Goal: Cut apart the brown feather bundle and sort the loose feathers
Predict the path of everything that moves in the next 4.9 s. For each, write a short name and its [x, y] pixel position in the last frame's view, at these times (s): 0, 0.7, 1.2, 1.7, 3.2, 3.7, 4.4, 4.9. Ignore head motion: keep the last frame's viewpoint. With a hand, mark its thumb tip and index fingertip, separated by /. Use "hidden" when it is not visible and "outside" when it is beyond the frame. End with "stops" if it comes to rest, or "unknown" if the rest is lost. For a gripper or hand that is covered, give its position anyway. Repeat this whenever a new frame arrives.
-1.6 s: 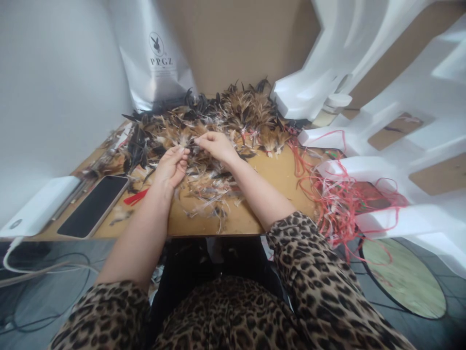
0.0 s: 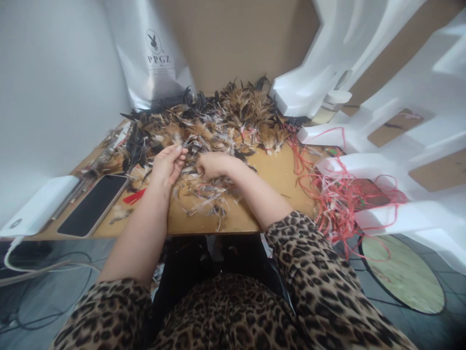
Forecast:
small bunch of brown feathers: [175, 134] [189, 140] [192, 140] [189, 139] [184, 138] [176, 137] [188, 140] [177, 136]
left hand: [183, 147]/[180, 147] [196, 156]/[193, 156] [192, 153]/[190, 153] [192, 153]/[192, 152] [190, 151]/[187, 152] [185, 148]/[182, 148] [191, 151]/[190, 152] [186, 148]/[183, 148]
right hand: [206, 178]/[201, 174] [210, 157]/[209, 158] [200, 150]/[203, 149] [193, 147]/[196, 148] [200, 140]/[200, 142] [191, 150]/[196, 150] [198, 159]/[201, 158] [193, 153]/[199, 154]

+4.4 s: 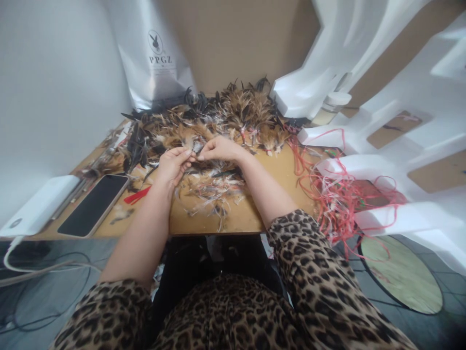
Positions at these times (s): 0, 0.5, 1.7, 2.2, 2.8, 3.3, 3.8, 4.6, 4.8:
small bunch of brown feathers: [189, 140] [178, 137] [186, 138] [187, 139] [188, 139] [189, 139] [192, 141] [199, 146] [199, 147]
left hand: [193, 151]/[191, 152] [187, 149]/[184, 148] [191, 152]/[192, 150] [193, 152]/[192, 151] [195, 152]/[193, 151] [196, 154]/[196, 153] [196, 153]/[194, 153] [202, 160]/[201, 159] [202, 160]/[199, 159]
right hand: [199, 159]/[203, 159] [195, 153]/[201, 155] [189, 146]/[188, 148] [192, 145]/[191, 148] [192, 146]/[191, 148] [194, 145]/[193, 146] [217, 158]/[218, 161] [205, 150]/[211, 160] [206, 152]/[214, 160]

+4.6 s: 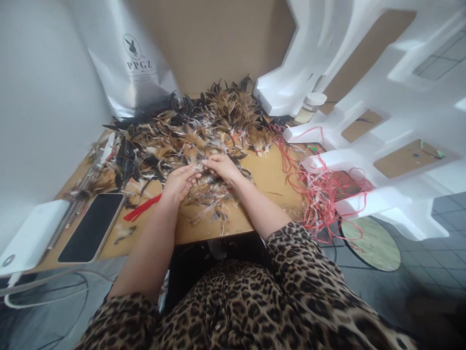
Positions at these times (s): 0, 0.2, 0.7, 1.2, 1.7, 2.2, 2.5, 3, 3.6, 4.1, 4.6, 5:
right hand: [200, 161]/[207, 168] [201, 162]/[209, 169] [204, 167]/[207, 170] [200, 168]/[206, 172] [207, 155]/[212, 161] [201, 162]/[208, 165] [205, 158]/[211, 164] [203, 159]/[207, 165] [200, 165]/[204, 168] [199, 165]/[202, 168] [203, 162]/[204, 164] [216, 175]/[213, 175]

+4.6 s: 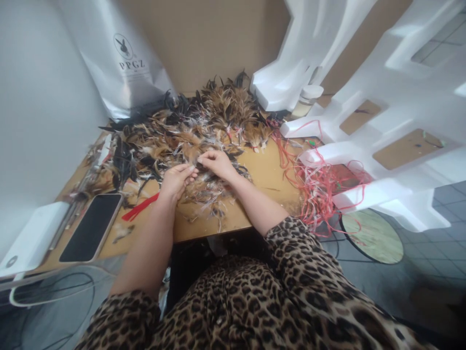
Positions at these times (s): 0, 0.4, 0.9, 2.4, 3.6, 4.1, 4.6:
small bunch of brown feathers: [191, 156] [183, 153] [182, 153] [194, 158] stops
right hand: [199, 160]/[199, 162] [213, 173]/[210, 173] [205, 159]/[207, 158] [205, 168]/[204, 167] [204, 158]/[202, 155] [196, 161]/[197, 160] [195, 166]/[198, 167]

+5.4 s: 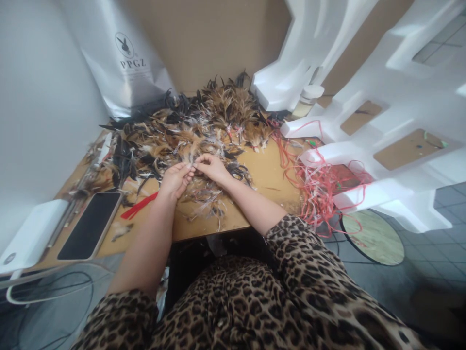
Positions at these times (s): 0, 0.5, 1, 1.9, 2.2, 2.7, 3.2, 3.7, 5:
small bunch of brown feathers: [189, 154] [183, 152] [192, 155] [180, 150] [181, 149] [180, 148] [166, 146] [189, 148] [189, 158]
left hand: [194, 165]/[192, 168] [186, 162]/[186, 165] [197, 166]/[196, 167] [188, 163]/[188, 165] [187, 162]/[186, 164] [186, 162]/[185, 164] [178, 158]/[175, 161] [191, 166]/[188, 167] [192, 167]/[191, 167]
right hand: [194, 165]/[196, 164] [200, 173]/[203, 172] [197, 163]/[201, 164] [206, 172]/[205, 174] [209, 156]/[205, 158] [204, 158]/[203, 160] [204, 155]/[202, 157] [201, 164]/[199, 167] [200, 169]/[198, 167]

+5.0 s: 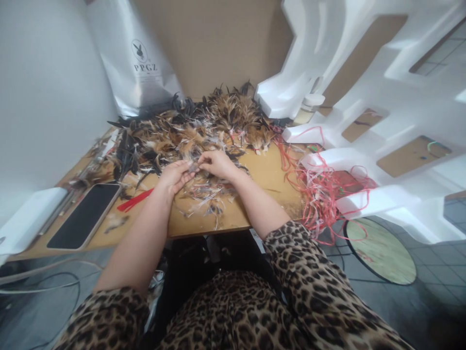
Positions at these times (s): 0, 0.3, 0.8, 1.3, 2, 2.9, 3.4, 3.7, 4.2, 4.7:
small bunch of brown feathers: [191, 155] [192, 154] [194, 155] [193, 153] [188, 147] [188, 148] [187, 148] [186, 148] [184, 146] [175, 144]
thin brown feather: hidden hidden hidden hidden hidden hidden hidden [200, 152] [201, 143] [184, 150]
left hand: [194, 164]/[192, 164] [194, 165]/[194, 165] [195, 166]/[194, 166] [192, 165]/[193, 164] [191, 160]/[189, 161] [192, 160]/[191, 162] [189, 159]/[190, 160] [189, 159]/[189, 160] [186, 158]/[186, 157] [185, 155]/[185, 155]
right hand: [201, 166]/[199, 165] [204, 158]/[201, 158] [206, 156]/[203, 156] [206, 156]/[203, 156] [195, 158]/[198, 162] [197, 168]/[198, 169] [196, 179]/[196, 181] [204, 145]/[206, 147] [209, 141]/[207, 141] [194, 158]/[191, 159]

